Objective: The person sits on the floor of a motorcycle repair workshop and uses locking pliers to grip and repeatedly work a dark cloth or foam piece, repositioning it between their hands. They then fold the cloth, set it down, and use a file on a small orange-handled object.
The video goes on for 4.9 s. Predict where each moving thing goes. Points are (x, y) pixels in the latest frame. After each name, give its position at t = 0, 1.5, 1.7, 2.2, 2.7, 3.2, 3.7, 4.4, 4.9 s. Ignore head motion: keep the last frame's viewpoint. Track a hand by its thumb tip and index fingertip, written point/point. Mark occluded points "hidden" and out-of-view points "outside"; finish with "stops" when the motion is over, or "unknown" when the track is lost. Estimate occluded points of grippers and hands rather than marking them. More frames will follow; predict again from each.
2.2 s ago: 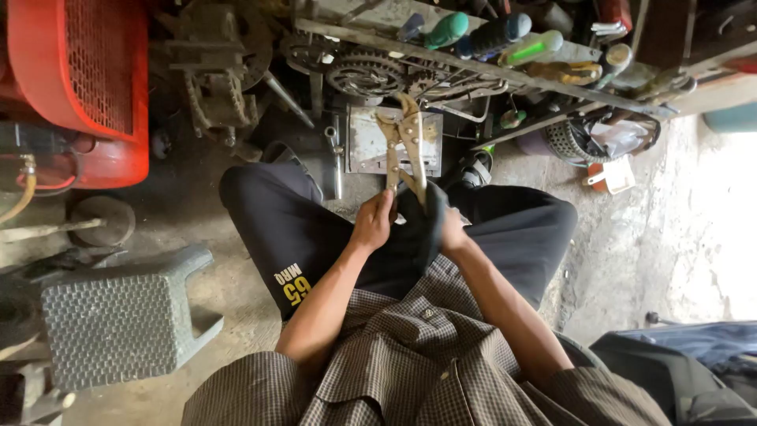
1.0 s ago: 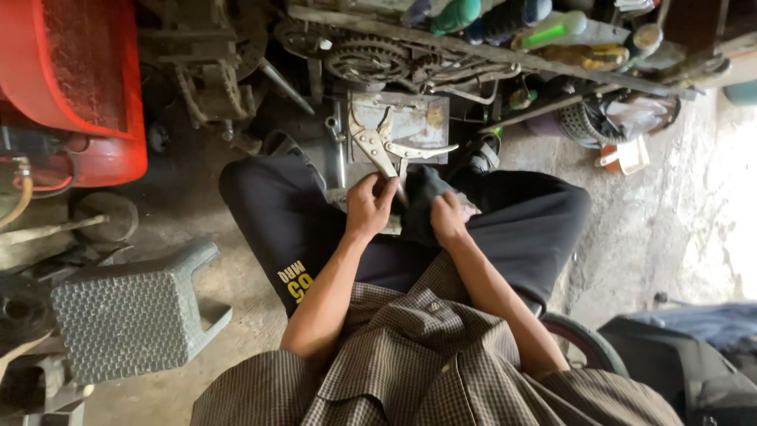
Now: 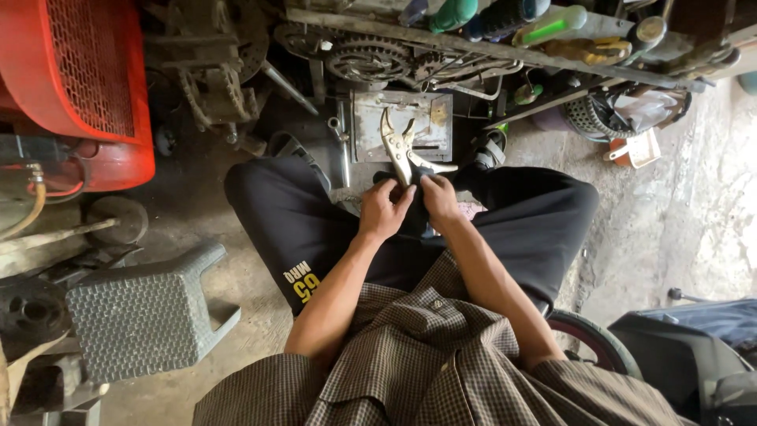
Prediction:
silver locking pliers: (401, 154) (400, 162) (401, 159) (384, 148) (370, 146) (358, 145) (365, 143) (368, 145) (344, 144)
dark cloth: (414, 195) (423, 174) (431, 187) (405, 164) (439, 217) (462, 188) (415, 166) (421, 163) (469, 180)
left hand: (414, 189)/(403, 188) (403, 182)/(395, 182) (402, 181)/(395, 184) (384, 167)/(385, 171) (364, 160)/(368, 163) (355, 159)/(356, 160) (363, 158)/(362, 162) (365, 157)/(366, 162) (342, 155)/(351, 160)
right hand: (422, 176)/(413, 179) (428, 181)/(425, 176) (429, 177)/(429, 174) (409, 168)/(413, 173) (430, 188)/(421, 195) (467, 174)/(469, 185) (411, 178)/(415, 171) (422, 185)/(424, 178) (479, 169)/(477, 181)

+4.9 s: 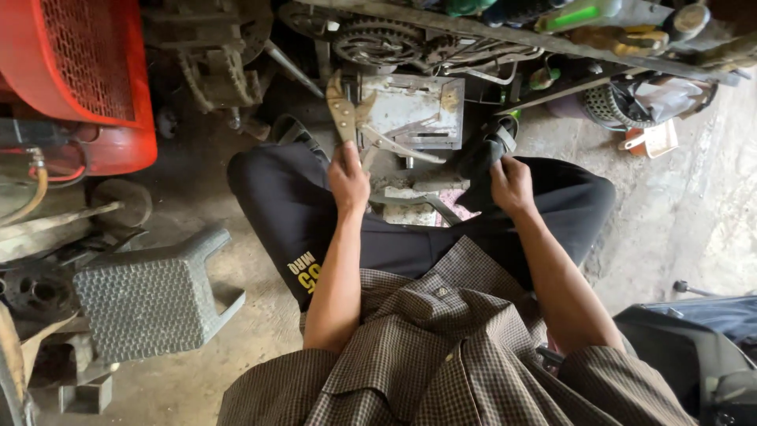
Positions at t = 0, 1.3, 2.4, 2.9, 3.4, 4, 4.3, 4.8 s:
silver locking pliers: (352, 133) (366, 138) (395, 146) (407, 147) (412, 152) stops
dark cloth: (481, 168) (402, 203) (484, 123) (438, 141) (455, 133) (437, 139) (450, 137) (442, 139)
left hand: (350, 144)/(359, 149) (367, 149)/(377, 144) (396, 165)/(391, 163) (408, 167)/(401, 169) (411, 169)/(406, 174) (407, 167)/(401, 168) (408, 170)/(403, 175) (408, 167)/(404, 163)
right hand: (492, 156)/(490, 169) (410, 169)/(391, 184) (469, 138)/(469, 129) (435, 138)/(437, 154) (469, 122)/(451, 118) (437, 147)/(441, 131) (456, 134)/(452, 140) (439, 147)/(435, 147)

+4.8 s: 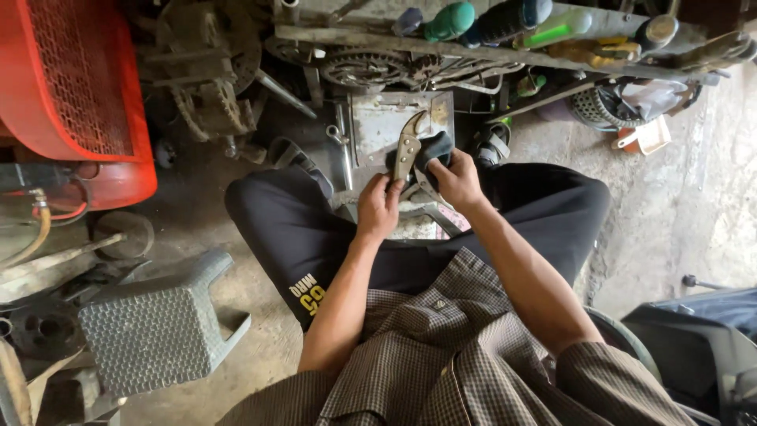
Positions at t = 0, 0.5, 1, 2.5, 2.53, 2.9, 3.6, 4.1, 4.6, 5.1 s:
silver locking pliers: (407, 162) (410, 160) (419, 167) (423, 188) (422, 187) (409, 189) (420, 188) (421, 190) (429, 199) (446, 195)
dark cloth: (433, 151) (448, 148) (450, 143) (464, 147) (465, 148) (442, 156) (458, 151) (458, 156) (455, 158) (492, 158)
left hand: (399, 180)/(396, 176) (401, 179)/(400, 179) (402, 182)/(404, 185) (416, 193)/(434, 209) (415, 192)/(434, 210) (406, 188)/(427, 206) (415, 188)/(437, 208) (417, 192)/(434, 210) (419, 200)/(437, 229) (388, 189)/(407, 185)
right hand: (430, 159)/(426, 159) (450, 144)/(447, 155) (459, 130)/(448, 150) (485, 124)/(461, 142) (485, 125)/(459, 138) (442, 147)/(435, 156) (463, 144)/(456, 162) (457, 157)/(452, 163) (477, 146)/(459, 148) (514, 141)/(489, 136)

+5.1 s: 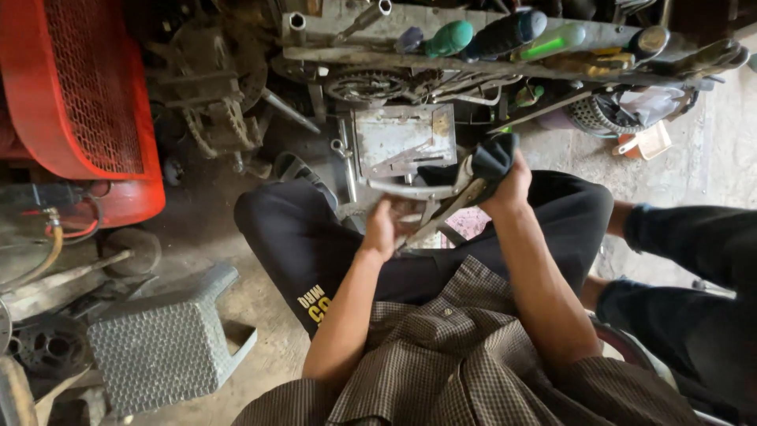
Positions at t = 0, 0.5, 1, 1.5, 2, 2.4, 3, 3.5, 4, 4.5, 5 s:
silver locking pliers: (448, 200) (458, 194) (459, 185) (447, 168) (440, 177) (438, 178) (436, 185) (454, 205) (453, 201) (443, 204) (442, 203)
dark cloth: (492, 161) (497, 158) (500, 152) (494, 162) (456, 171) (464, 157) (467, 157) (504, 157) (491, 167) (475, 173) (479, 178)
left hand: (390, 196)/(409, 192) (432, 234)/(406, 169) (433, 228)/(410, 176) (426, 218)/(403, 179) (435, 217)/(439, 218) (433, 211)/(441, 208) (427, 217)/(438, 215) (432, 230)/(445, 240) (419, 226)/(445, 242) (424, 229)/(433, 240) (425, 228)/(429, 237)
right hand: (514, 143)/(488, 139) (528, 140)/(503, 132) (535, 130)/(505, 126) (527, 137)/(499, 124) (470, 153)/(459, 152) (457, 154)/(448, 157) (474, 149)/(464, 151) (531, 129)/(513, 136) (512, 156)/(476, 154) (481, 167)/(469, 166) (469, 182)/(470, 172)

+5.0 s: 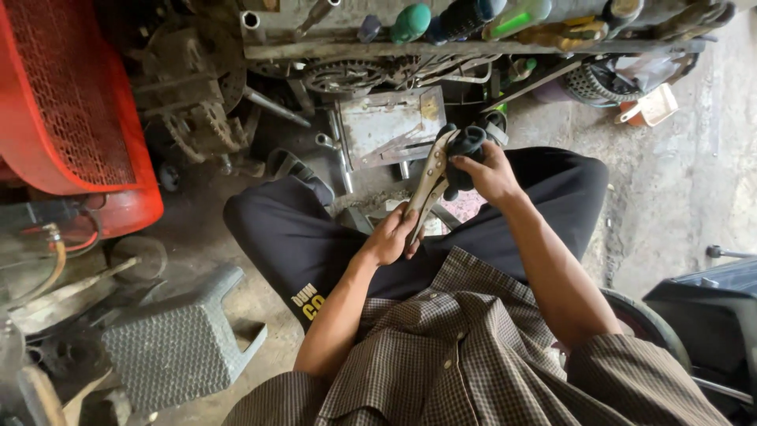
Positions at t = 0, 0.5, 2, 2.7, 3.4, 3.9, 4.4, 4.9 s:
silver locking pliers: (431, 183) (435, 180) (409, 166) (420, 165) (422, 166) (417, 151) (443, 180) (438, 178)
dark cloth: (465, 154) (468, 140) (470, 144) (443, 152) (448, 161) (437, 152) (419, 143) (434, 122)
left hand: (415, 211)/(421, 219) (421, 212)/(424, 213) (390, 196)/(417, 209) (419, 202)/(423, 206) (415, 198)/(422, 201) (409, 188)/(421, 190) (415, 198)/(444, 216) (418, 200)/(440, 219)
right hand: (455, 159)/(455, 149) (457, 144)/(457, 146) (512, 134)/(466, 111) (447, 141)/(435, 156) (449, 144)/(425, 135) (453, 127)/(430, 135) (465, 92)/(446, 118) (458, 114)/(435, 114)

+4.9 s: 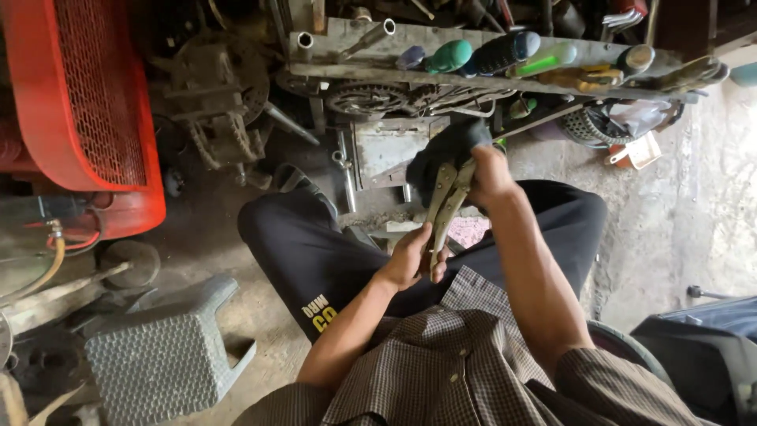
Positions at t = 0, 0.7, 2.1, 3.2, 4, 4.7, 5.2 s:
silver locking pliers: (446, 204) (436, 196) (420, 218) (435, 213) (444, 197) (444, 195) (440, 213)
dark cloth: (447, 151) (482, 170) (449, 169) (447, 187) (467, 169) (476, 149) (461, 171)
left hand: (426, 222)/(445, 242) (424, 226)/(429, 219) (425, 231)/(425, 218) (428, 243)/(412, 239) (432, 229)/(427, 237) (413, 226)/(442, 241) (425, 221)/(460, 246)
right hand: (471, 147)/(449, 144) (471, 172)/(478, 135) (468, 159)/(482, 154) (482, 150)/(460, 161) (473, 153)/(465, 146) (486, 138)/(465, 135) (454, 159)/(450, 160)

